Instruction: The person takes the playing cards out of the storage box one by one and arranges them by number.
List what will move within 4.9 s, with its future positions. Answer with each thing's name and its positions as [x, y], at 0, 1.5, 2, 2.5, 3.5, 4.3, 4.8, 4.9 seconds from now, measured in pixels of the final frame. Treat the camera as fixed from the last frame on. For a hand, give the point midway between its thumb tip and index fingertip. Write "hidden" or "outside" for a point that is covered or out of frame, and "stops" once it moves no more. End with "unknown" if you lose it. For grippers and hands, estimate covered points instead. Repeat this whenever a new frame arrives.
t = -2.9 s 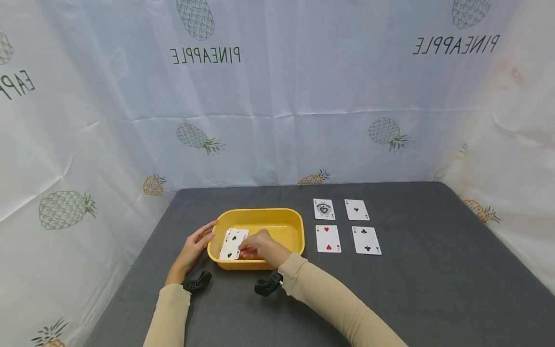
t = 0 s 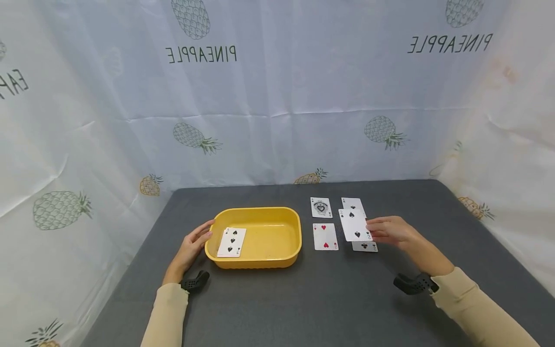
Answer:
two of spades playing card: [355, 225] hidden [401, 240] stops

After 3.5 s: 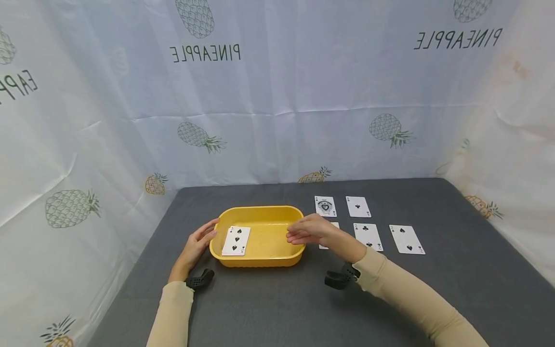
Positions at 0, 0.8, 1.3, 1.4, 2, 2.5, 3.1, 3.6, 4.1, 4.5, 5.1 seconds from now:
three of spades playing card: [237, 241] [237, 241] [237, 241] [237, 241] [235, 237] [239, 232] [255, 228] [283, 232] [316, 247] [330, 265] [336, 282]
right hand: [287, 235] [253, 241] [245, 241] [244, 241] [239, 240] [244, 237] [265, 235] [296, 239] [327, 254] [341, 272] [348, 291]

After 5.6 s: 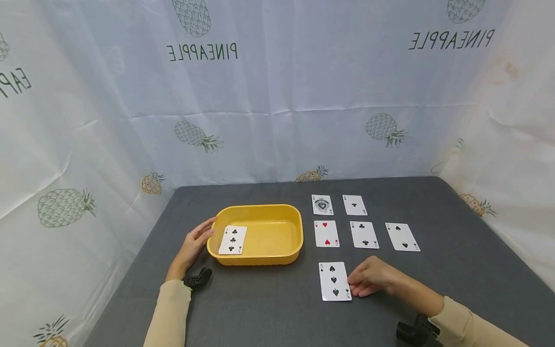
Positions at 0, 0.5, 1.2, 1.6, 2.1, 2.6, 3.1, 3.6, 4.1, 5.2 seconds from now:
three of clubs playing card: [232, 240] [232, 240] [232, 240] [232, 240] [232, 240] [232, 240] [232, 238] [235, 236] [235, 234] [280, 225]
right hand: [349, 288] [337, 272] [285, 242] [264, 242] [247, 243] [241, 242] [237, 241] [241, 241] [243, 239] [291, 231]

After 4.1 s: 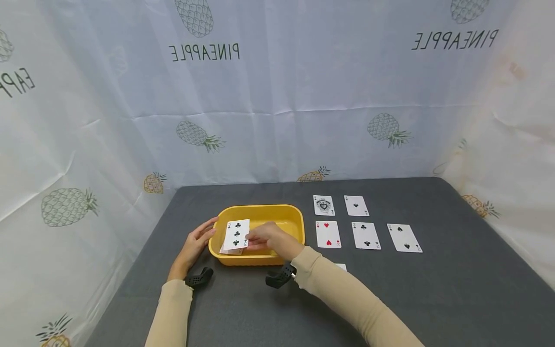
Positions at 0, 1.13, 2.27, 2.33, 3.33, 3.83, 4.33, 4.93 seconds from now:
three of clubs playing card: [237, 234] [282, 225] [340, 248] [342, 249] [377, 274] [379, 278] stops
right hand: [245, 239] [293, 232] [351, 257] [353, 257] [391, 284] [396, 289] [392, 280] [345, 254]

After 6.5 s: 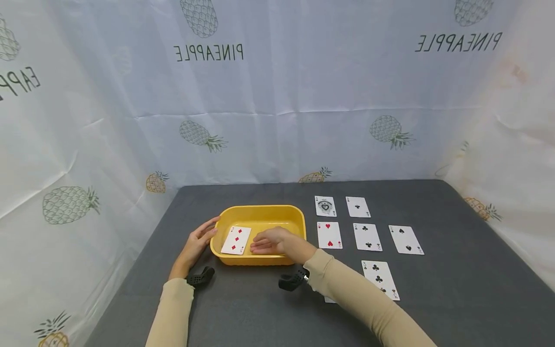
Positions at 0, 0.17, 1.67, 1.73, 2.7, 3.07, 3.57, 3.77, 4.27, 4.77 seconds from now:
three of diamonds playing card: [237, 240] [237, 240] [241, 237] [241, 237] [246, 234] [262, 230] [290, 226] [302, 224] [332, 230] [364, 236]
right hand: [252, 241] [249, 243] [247, 239] [248, 239] [253, 241] [270, 234] [301, 229] [314, 227] [344, 235] [379, 245]

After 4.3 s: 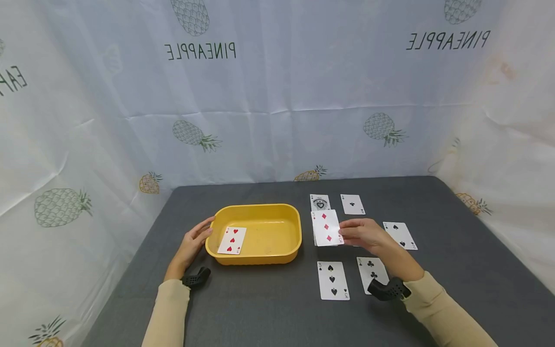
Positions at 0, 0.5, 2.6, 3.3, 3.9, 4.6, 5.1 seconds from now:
three of diamonds playing card: [327, 227] [358, 233] [419, 275] stops
right hand: [338, 232] [373, 241] [416, 264] [312, 237] [269, 231] [246, 240] [240, 240]

